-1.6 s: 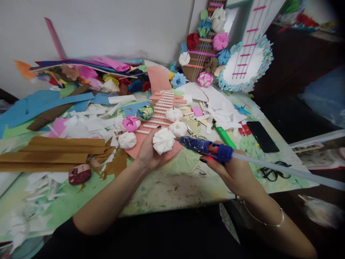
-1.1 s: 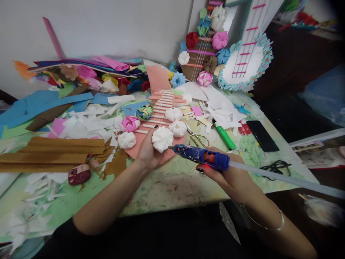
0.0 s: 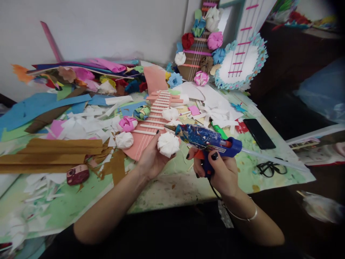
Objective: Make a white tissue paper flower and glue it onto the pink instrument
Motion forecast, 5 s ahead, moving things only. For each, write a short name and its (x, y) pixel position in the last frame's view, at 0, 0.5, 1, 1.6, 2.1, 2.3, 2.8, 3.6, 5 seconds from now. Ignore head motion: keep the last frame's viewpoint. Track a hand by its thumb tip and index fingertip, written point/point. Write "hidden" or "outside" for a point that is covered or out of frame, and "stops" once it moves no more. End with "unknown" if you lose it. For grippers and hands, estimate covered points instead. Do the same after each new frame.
blue hot glue gun: (208, 140) (208, 143) (211, 153) (235, 156) (238, 156) (237, 156) (237, 156) (235, 155) (234, 156)
white tissue paper flower: (168, 145) (164, 146) (152, 138) (168, 137) (170, 143) stops
left hand: (162, 133)/(172, 132) (155, 134)/(165, 135) (144, 133)/(149, 131) (172, 142)/(163, 131) (175, 148)/(171, 134) (174, 147)/(176, 139) (175, 153)/(178, 143) (171, 159)/(175, 144) (171, 157)/(176, 142)
right hand: (209, 151)/(195, 163) (204, 151)/(198, 153) (206, 164)/(203, 164) (231, 165)/(223, 162) (235, 167)/(224, 163) (234, 166)/(224, 162) (234, 166)/(225, 161) (233, 165)/(223, 160) (231, 165)/(222, 163)

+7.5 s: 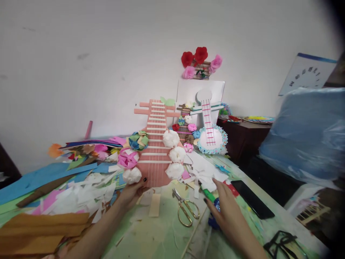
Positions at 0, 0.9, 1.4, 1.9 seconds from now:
blue hot glue gun: (215, 214) (214, 206) stops
white tissue paper flower: (175, 171) (183, 153) (184, 152) (189, 155)
pink paper instrument with flowers: (155, 147) (157, 131) (158, 128) (163, 122)
left hand: (147, 182)/(142, 180) (157, 166)/(152, 162) (158, 166)/(152, 159) (156, 179)/(152, 170)
right hand: (210, 198)/(212, 181) (176, 155)/(190, 145) (177, 155)/(192, 143) (191, 150)/(196, 140)

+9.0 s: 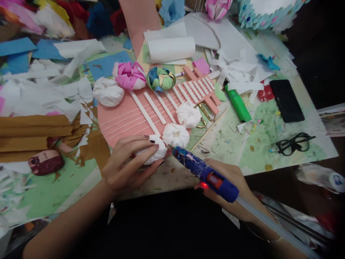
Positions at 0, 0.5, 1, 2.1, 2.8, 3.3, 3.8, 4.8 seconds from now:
blue hot glue gun: (204, 173) (207, 172) (225, 184) (247, 170) (249, 157) (245, 151) (257, 151) (313, 173)
white tissue paper flower: (154, 150) (157, 148) (155, 149) (143, 102) (127, 88) (134, 101) (124, 68) (170, 79)
pink paper instrument with flowers: (150, 112) (150, 112) (150, 112) (159, 101) (149, 90) (152, 98) (149, 86) (176, 87)
left hand: (159, 157)/(162, 149) (162, 155)/(165, 146) (159, 161)/(161, 146) (146, 127)/(139, 82) (128, 116)/(124, 60) (136, 124)/(161, 84) (132, 104)/(102, 40) (169, 119)/(157, 74)
right hand: (196, 185)/(202, 180) (200, 185)/(202, 180) (212, 200)/(210, 187) (223, 188)/(221, 186) (224, 179)/(223, 177) (228, 172)/(225, 170) (234, 168)/(223, 164) (277, 179)/(261, 167)

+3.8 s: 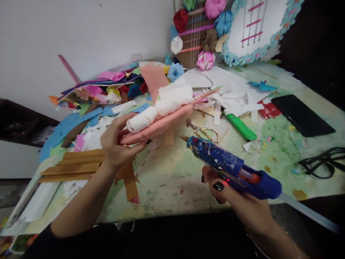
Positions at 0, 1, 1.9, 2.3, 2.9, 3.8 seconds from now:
blue hot glue gun: (229, 166) (283, 185) (260, 180) (270, 172) (271, 166) (275, 168)
white tissue paper flower: (142, 120) (166, 122) (183, 159) stops
pink paper instrument with flowers: (159, 124) (175, 123) (178, 132) stops
left hand: (146, 138)/(132, 113) (168, 146)/(156, 123) (177, 168)/(188, 150) (179, 178)/(189, 144) (198, 148)/(200, 133) (185, 128)/(193, 126)
right hand: (210, 180)/(206, 178) (254, 192)/(247, 183) (242, 184)/(243, 186) (249, 175)/(251, 176) (250, 171)/(250, 172) (250, 171)/(250, 172)

